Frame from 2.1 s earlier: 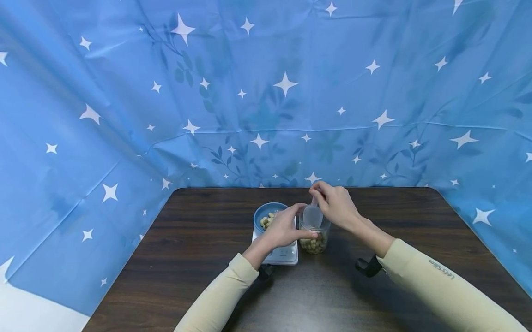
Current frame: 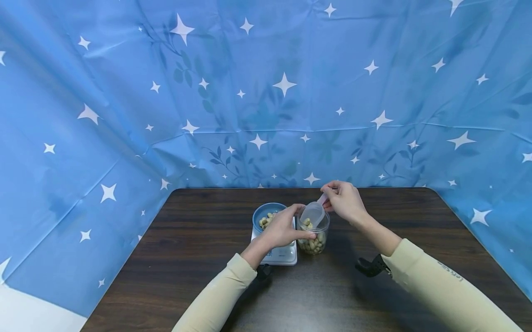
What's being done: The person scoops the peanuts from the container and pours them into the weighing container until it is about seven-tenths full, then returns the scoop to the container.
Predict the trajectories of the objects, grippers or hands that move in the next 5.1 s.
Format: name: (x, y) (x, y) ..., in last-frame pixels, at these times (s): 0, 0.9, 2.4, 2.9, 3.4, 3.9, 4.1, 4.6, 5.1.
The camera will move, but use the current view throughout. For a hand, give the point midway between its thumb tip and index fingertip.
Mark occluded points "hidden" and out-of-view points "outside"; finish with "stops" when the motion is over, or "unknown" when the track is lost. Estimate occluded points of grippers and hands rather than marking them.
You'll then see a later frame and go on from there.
translucent plastic scoop: (313, 213) (318, 207) (322, 194) (320, 194) (310, 195) (298, 196) (295, 194) (311, 193) (315, 211)
scoopful of peanuts: (308, 223) (308, 217) (310, 201) (308, 200) (298, 200) (284, 209) (279, 218) hidden hidden
left hand: (315, 221) (315, 221) (305, 217) (283, 218) (274, 219) unknown
right hand: (327, 189) (339, 185) (349, 179) (347, 180) (337, 179) (319, 176) (317, 172) (335, 169) (336, 185)

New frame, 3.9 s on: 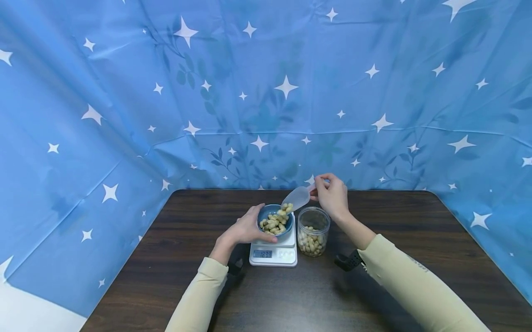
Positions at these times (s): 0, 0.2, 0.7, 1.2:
translucent plastic scoop: (298, 197) (296, 196) (312, 195) (316, 212)
scoopful of peanuts: (285, 210) (279, 220) hidden hidden
right hand: (319, 178) (317, 174) (336, 171) (337, 187)

